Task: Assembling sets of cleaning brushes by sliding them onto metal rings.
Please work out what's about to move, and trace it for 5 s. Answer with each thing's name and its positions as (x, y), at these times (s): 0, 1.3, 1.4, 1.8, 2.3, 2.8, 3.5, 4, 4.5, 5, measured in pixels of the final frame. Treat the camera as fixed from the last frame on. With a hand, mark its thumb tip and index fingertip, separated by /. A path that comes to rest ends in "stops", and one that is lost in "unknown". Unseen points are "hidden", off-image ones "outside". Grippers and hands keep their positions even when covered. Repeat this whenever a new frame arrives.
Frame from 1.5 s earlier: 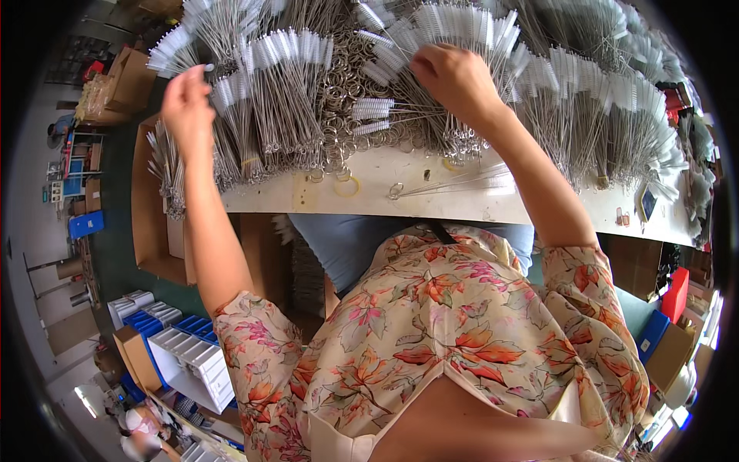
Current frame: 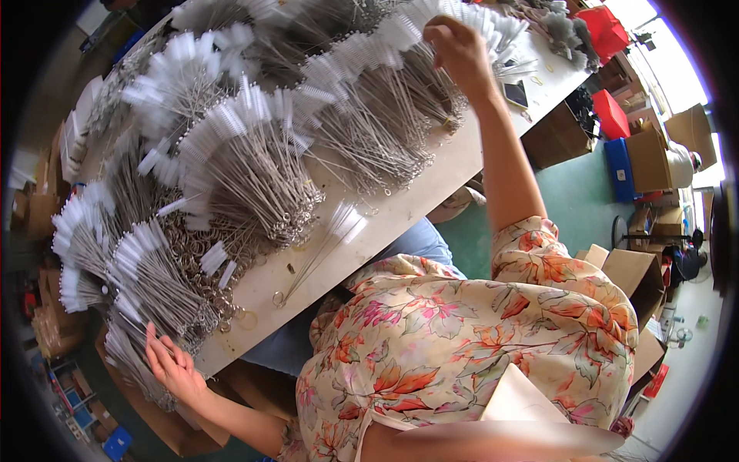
set of wire cleaning brushes on a metal ring: (323, 252) (323, 252) (323, 252) (323, 252) (323, 252) (323, 252) (323, 252) (309, 257) (279, 292) (272, 287)
bunch of white-bristled wire brushes: hidden (229, 330) (277, 293) (246, 274) (288, 317) (364, 250) (331, 323) (313, 268) (255, 294) (244, 283)
left hand: (152, 343)/(149, 325) (218, 280)/(199, 279) (267, 256)/(248, 251) (209, 332)/(100, 290) (289, 323)/(275, 318) (273, 295)/(268, 304) (335, 332)/(313, 318) (269, 300)/(270, 305) (245, 321)/(244, 305) (244, 317)/(233, 300)
right hand: (432, 29)/(421, 29) (242, 208)/(240, 214) (243, 208)/(229, 230) (250, 276)/(254, 283) (282, 315)/(297, 326) (355, 254)/(356, 252) (328, 319)/(340, 321) (313, 273)/(310, 268) (253, 293)/(258, 298) (246, 286)/(248, 284)

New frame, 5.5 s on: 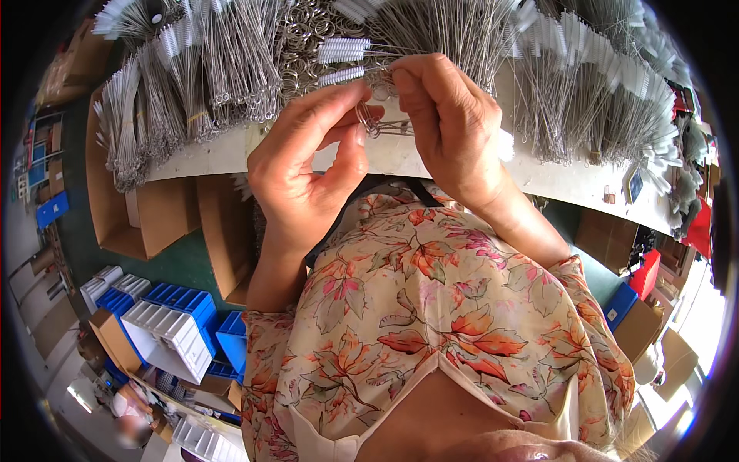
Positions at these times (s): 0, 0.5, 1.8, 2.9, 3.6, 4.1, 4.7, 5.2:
set of wire cleaning brushes on a metal ring: (398, 128) (393, 123) (393, 135) (402, 150) (391, 150) (404, 157) (400, 160) (386, 158)
bunch of white-bristled wire brushes: (390, 81) (377, 84) (387, 116) (380, 109) (401, 138) (391, 116) (393, 119) (390, 133)
left hand: (352, 124)/(356, 85) (344, 122)/(343, 78) (360, 120)/(361, 83) (354, 122)/(358, 82) (354, 140)/(354, 103) (353, 125)/(355, 84) stops
right hand: (395, 86)/(401, 79) (386, 86)/(387, 75) (391, 117)/(379, 109) (375, 116)/(375, 104) (387, 144)/(388, 123) (392, 107)/(386, 106) (390, 113)/(384, 109) (386, 112)/(376, 106)

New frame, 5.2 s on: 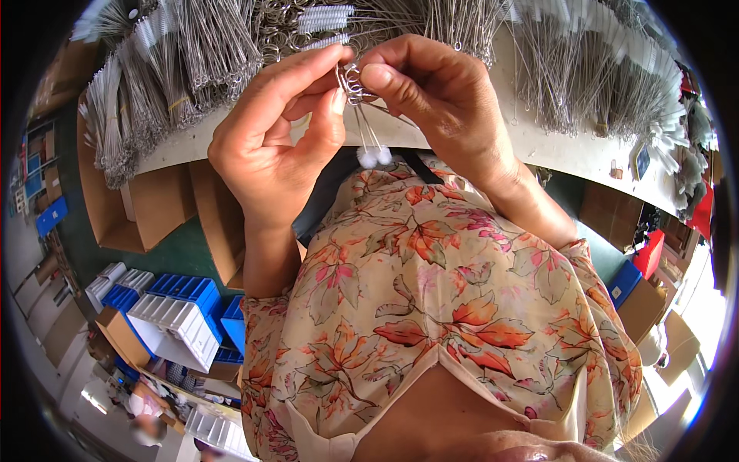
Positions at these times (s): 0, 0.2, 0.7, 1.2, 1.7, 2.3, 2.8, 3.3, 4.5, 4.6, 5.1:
set of wire cleaning brushes on a metal ring: (369, 125) (371, 125) (385, 122) (389, 99) (403, 99) (406, 99) (414, 102) (412, 95) outside outside outside
bunch of white-bristled wire brushes: (375, 98) (379, 99) (399, 101) (403, 83) (413, 98) (418, 88) (426, 98) (424, 92) outside outside outside
left hand: (338, 92)/(334, 49) (338, 92)/(334, 49) (343, 84)/(338, 43) (343, 62)/(339, 18) (343, 59)/(340, 20) (346, 58)/(345, 18) (351, 59)/(353, 21) (349, 51)/(340, 12) unknown
right hand: (369, 75)/(358, 71) (370, 78)/(359, 73) (376, 54)/(364, 57) (372, 31)/(359, 39) (377, 55)/(366, 63) (382, 77)/(372, 49) (396, 78)/(379, 43) (396, 69)/(400, 44) (433, 138)/(426, 103) (475, 100)/(493, 48) unknown

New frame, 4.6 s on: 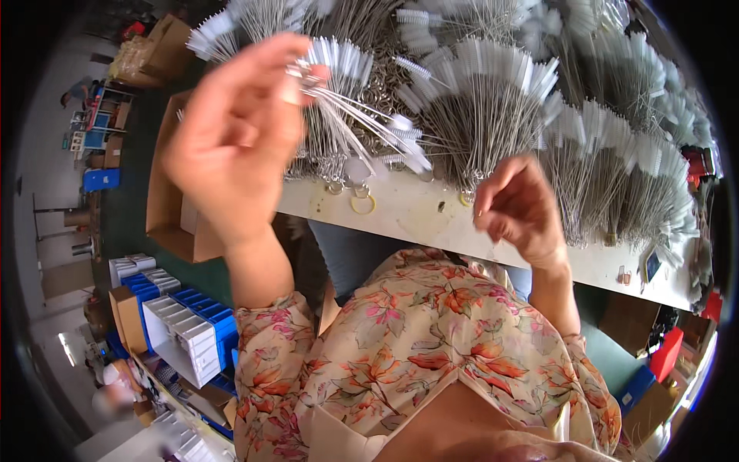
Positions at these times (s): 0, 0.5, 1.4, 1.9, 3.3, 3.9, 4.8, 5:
set of wire cleaning brushes on a metal ring: (352, 119) (413, 147) (378, 160) (368, 188) hidden hidden hidden hidden
bunch of white-bristled wire brushes: (358, 115) (417, 147) (383, 160) (372, 188) hidden hidden hidden hidden
left hand: (277, 82)/(281, 38) (381, 103)/(377, 53) (366, 102)/(376, 70) (326, 129)/(350, 118) (331, 235)/(330, 232) (307, 21)/(308, 26) outside/(339, 4) (349, 19)/(340, 20)
right hand: (481, 220)/(498, 184) (426, 99)/(486, 72) (413, 112)/(443, 94) (376, 141)/(399, 119) (407, 218)/(413, 211) (516, 185)/(523, 178) (531, 34)/(538, 43) (555, 4)/(555, 10)

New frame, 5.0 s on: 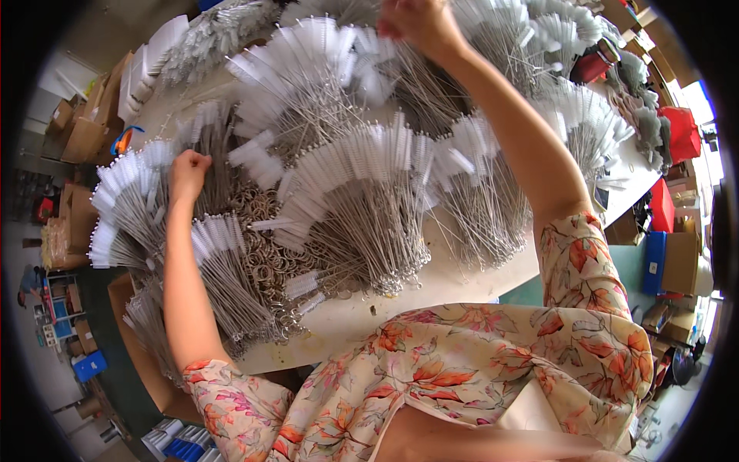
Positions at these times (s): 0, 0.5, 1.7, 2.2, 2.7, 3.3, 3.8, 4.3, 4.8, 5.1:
bunch of thick white-bristled wire brushes: hidden hidden hidden (361, 281) (439, 298) (406, 347) (402, 310) (382, 354) (345, 370) (335, 375)
metal ring: hidden hidden hidden hidden hidden (300, 351) (305, 339) (334, 373) (325, 391) (319, 383)
left hand: (208, 157)/(202, 161) (148, 139)/(151, 141) (222, 294)/(245, 288) (370, 270)/(361, 260) (378, 324)/(375, 318) (388, 357)/(375, 350) (302, 308)/(297, 310) (321, 356)/(327, 343) (326, 368)/(309, 365) (317, 362)/(302, 357)
right hand: (383, 23)/(387, 29) (421, 80)/(421, 73) outside (370, 342)/(337, 295) (420, 300)/(421, 304) (394, 344)/(395, 348) (387, 310)/(382, 306) (355, 368)/(347, 367) (342, 372)/(334, 366) (328, 371)/(322, 363)

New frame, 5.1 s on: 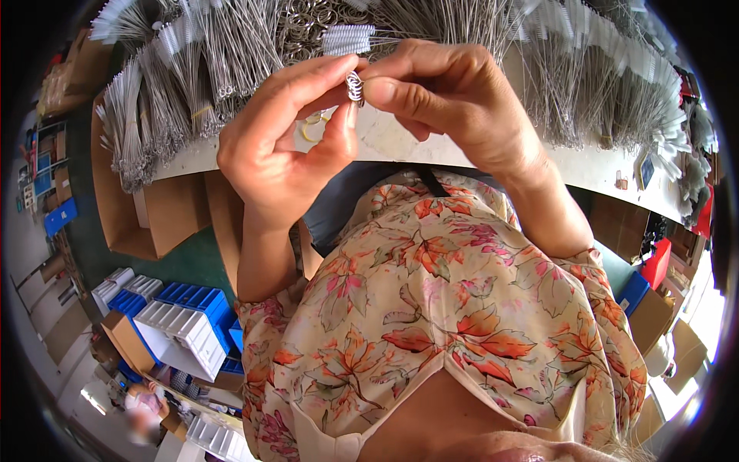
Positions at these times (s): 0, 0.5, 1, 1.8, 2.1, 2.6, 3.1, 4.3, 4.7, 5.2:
bunch of thick white-bristled wire brushes: (387, 90) (452, 133) (467, 136) (467, 137) (467, 137) (467, 137) (467, 137) (467, 137) (467, 137) hidden
metal ring: (353, 89) (382, 122) (392, 138) (392, 136) (392, 136) (392, 136) (392, 136) (392, 136) (392, 136) hidden
bunch of thin white-bristled wire brushes: hidden hidden hidden hidden hidden hidden hidden hidden (306, 61) (435, 93)
left hand: (345, 96)/(337, 57) (300, 103)/(302, 78) (160, 88)/(156, 96) (109, 86)/(111, 85) (191, 16)/(196, 21) (184, 17)/(189, 19) (199, 63)/(206, 47) (331, 59)/(350, 43) (373, 19)/(354, 5) (480, 162)/outside
right hand: (374, 85)/(360, 86) (403, 130)/(401, 125) (409, 142)/(405, 132) outside outside (580, 62)/(575, 56) (578, 56)/(577, 55) (656, 50)/(640, 38) (503, 34)/(467, 7) (445, 93)/(430, 97)

